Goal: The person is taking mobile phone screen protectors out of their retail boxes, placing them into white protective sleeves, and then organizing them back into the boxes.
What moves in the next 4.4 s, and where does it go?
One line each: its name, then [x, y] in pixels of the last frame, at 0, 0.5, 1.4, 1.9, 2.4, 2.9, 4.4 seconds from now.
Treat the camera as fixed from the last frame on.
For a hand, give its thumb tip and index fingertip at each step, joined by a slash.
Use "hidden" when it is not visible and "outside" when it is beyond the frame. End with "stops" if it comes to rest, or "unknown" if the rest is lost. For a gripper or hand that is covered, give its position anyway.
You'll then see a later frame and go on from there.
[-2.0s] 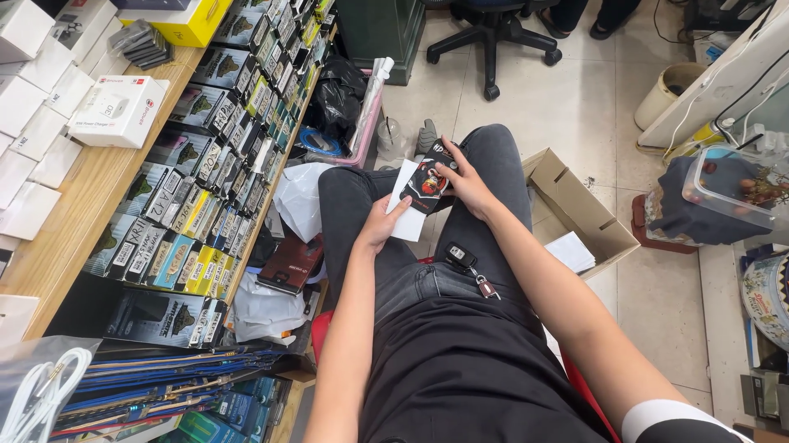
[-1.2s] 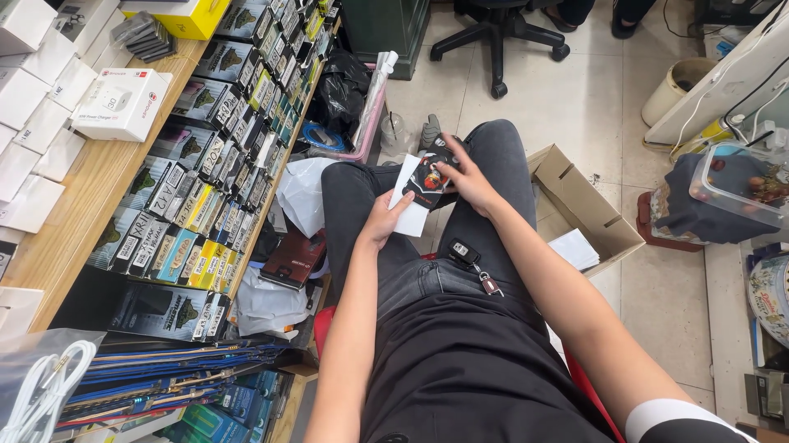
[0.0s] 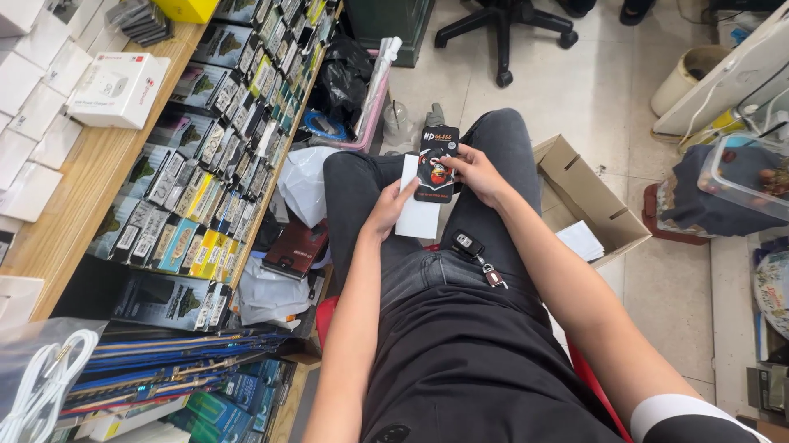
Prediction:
black printed screen protector: [438, 164] [462, 130] [443, 142] [439, 149] hidden hidden hidden
white protective sleeve: [418, 206] [420, 204] [419, 208] [420, 206] [422, 185] [431, 179] [433, 176]
stack of white sleeved protectors: [579, 241] [579, 241] [579, 241] [579, 241] [579, 241] [579, 241] [564, 241]
left hand: [422, 180]/[427, 185] [419, 183]/[422, 185] [419, 180]/[423, 182] [419, 180]/[427, 179] [415, 161]/[421, 163] [420, 158]/[426, 158] [429, 166]/[434, 172]
right hand: [437, 158]/[435, 148] [467, 132]/[472, 129] [446, 150]/[448, 146] [444, 160]/[450, 122] [452, 139]/[442, 127] [562, 241]/[552, 220] [579, 259]/[566, 247]

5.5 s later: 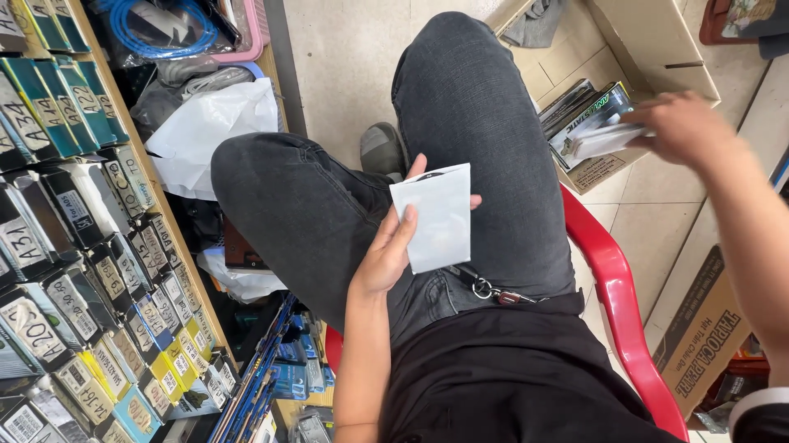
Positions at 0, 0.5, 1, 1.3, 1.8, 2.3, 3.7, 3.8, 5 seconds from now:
white protective sleeve: [435, 218] [512, 260] [466, 305] [428, 291] [420, 269] [355, 224] [280, 249] [281, 246] hidden
stack of white sleeved protectors: [607, 140] [541, 322] [457, 293] [420, 289] [414, 273] [348, 231] [266, 263] [268, 259] [423, 222]
black HD Glass retail box: [566, 102] [566, 102] [566, 102] [553, 90] [533, 71] [638, 57] [461, 250] [462, 243] [446, 227]
left hand: [411, 208]/[420, 159] [512, 250]/[556, 198] [453, 288]/[502, 203] [388, 252]/[428, 227] [404, 249]/[407, 209] [298, 204]/[310, 160] [270, 267]/[217, 178] [282, 276]/[215, 183] [470, 295]/[430, 212]
right hand: [629, 146]/[620, 119] [591, 320]/[540, 302] [592, 57]/[597, 59] [529, 125]/[498, 78] [534, 92]/[530, 65] [718, 35]/[721, 17] [407, 194]/[396, 187] [406, 186]/[398, 181] [407, 167]/[410, 161]

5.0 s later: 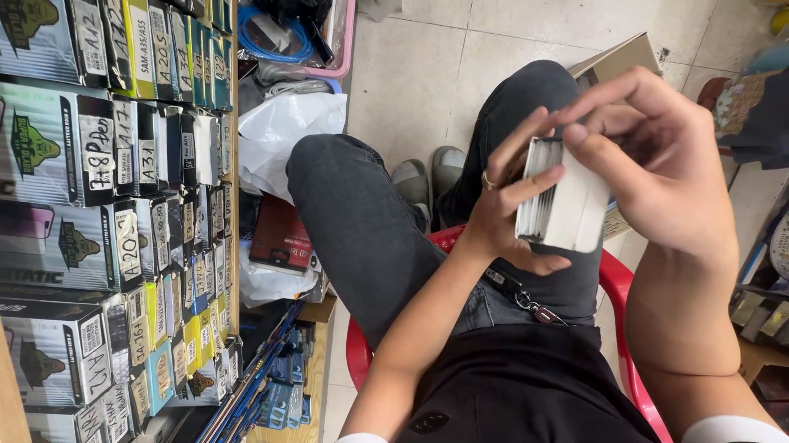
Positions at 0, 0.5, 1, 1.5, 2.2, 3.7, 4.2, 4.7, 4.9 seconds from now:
black HD Glass retail box: [561, 194] [550, 164] [545, 153] [530, 143] [558, 135] [586, 139] [547, 224] [555, 215] [554, 215]
left hand: [568, 258]/[558, 175] [561, 183]/[529, 113] [561, 177]/[528, 111] [540, 155]/[499, 105] [463, 149]/[459, 104] [515, 134]/[489, 81] [543, 174]/[565, 135] [531, 174]/[542, 169] [519, 167]/[543, 165]
right hand: [563, 129]/[567, 124] [713, 119]/[642, 103] [617, 135]/[617, 111] [554, 142]/[559, 110] [630, 118]/[635, 105] [653, 135]/[655, 139] [557, 189]/[572, 148] [594, 159]/[580, 160] [595, 162]/[575, 167]

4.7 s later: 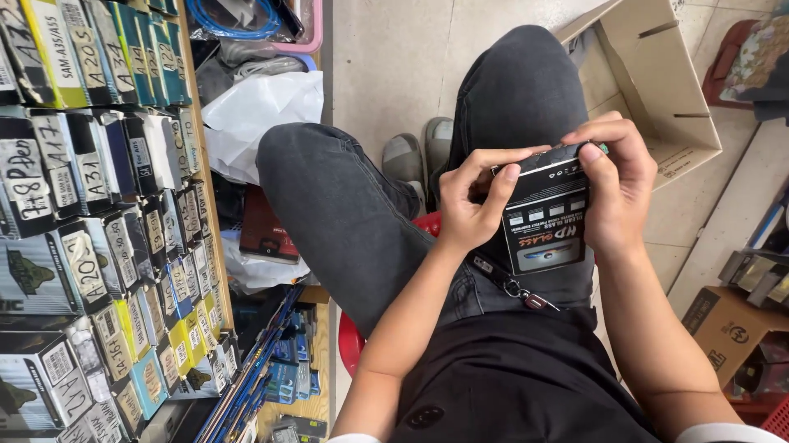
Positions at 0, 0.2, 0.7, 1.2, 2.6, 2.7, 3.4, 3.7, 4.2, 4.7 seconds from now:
black HD Glass retail box: [544, 209] [541, 211] [536, 219] [530, 230] [523, 160] [522, 161] [565, 141] [670, 196] [704, 204] [659, 100]
left hand: [515, 168]/[528, 160] [501, 161]/[529, 155] [499, 174]/[523, 168] [491, 181]/[517, 177] [450, 125]/[461, 104] [446, 135]/[455, 112] [518, 139]/[484, 133] [650, 290]/[666, 292] [610, 238]/[615, 228] [594, 210]/[610, 199]
right hand: [588, 146]/[573, 145] [588, 152]/[566, 156] [583, 162]/[569, 172] [562, 185]/[554, 179] [635, 205]/[573, 171] [651, 196]/[570, 179] [667, 161]/[609, 130] [761, 152]/[632, 124] [674, 222]/[712, 164] [657, 113]/[658, 85]

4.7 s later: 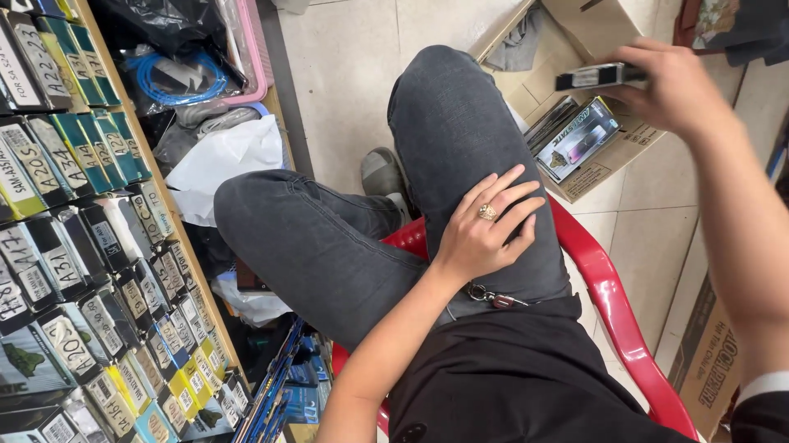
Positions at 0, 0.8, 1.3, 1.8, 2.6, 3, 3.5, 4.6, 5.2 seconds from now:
black HD Glass retail box: [604, 78] [547, 93] [558, 85] stops
silver antistatic retail box: [202, 421] [202, 421] [202, 421] [202, 421] [202, 421] [188, 440] outside [391, 226] [337, 312]
left hand: [530, 213]/[542, 200] [524, 194]/[539, 182] [517, 201]/[533, 187] [520, 210]/[529, 203] [550, 212]/[568, 199] [530, 189]/[548, 182] [507, 202]/[529, 195] [434, 342]/[330, 331] [254, 318]/[250, 285]
right hand: [603, 92]/[597, 65] [538, 122]/[529, 86] [521, 128]/[518, 109] [511, 45]/[510, 47] [249, 427]/[223, 427] [237, 410]/[213, 439] outside [449, 159]/[417, 155] [517, 92]/[524, 42]

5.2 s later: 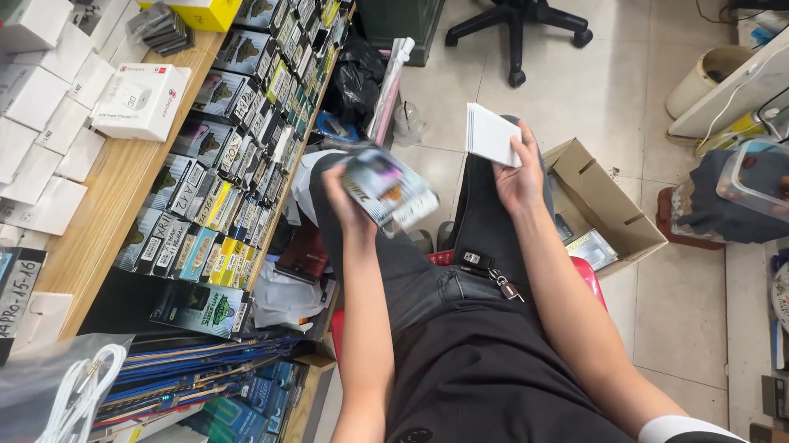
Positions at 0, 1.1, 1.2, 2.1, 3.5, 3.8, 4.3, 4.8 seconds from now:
silver antistatic retail box: [386, 188] [414, 202] [430, 183] [562, 236] [603, 248] stops
stack of white sleeves: [493, 134] [343, 177] [346, 175] [398, 185] [453, 190] [464, 184] [451, 196] [441, 217]
left hand: [348, 160]/[349, 157] [345, 170]/[366, 168] [348, 161]/[355, 171] [402, 185]/[398, 151] [417, 177]/[442, 164] [448, 202]/[452, 180] [451, 187]/[448, 168] [433, 178]/[444, 166]
right hand: [515, 138]/[521, 123] [426, 237]/[418, 211] [450, 202]/[456, 177] [546, 202]/[557, 202] [472, 187]/[473, 175] [500, 148]/[487, 138] [474, 160]/[476, 155] [491, 150]/[492, 143]

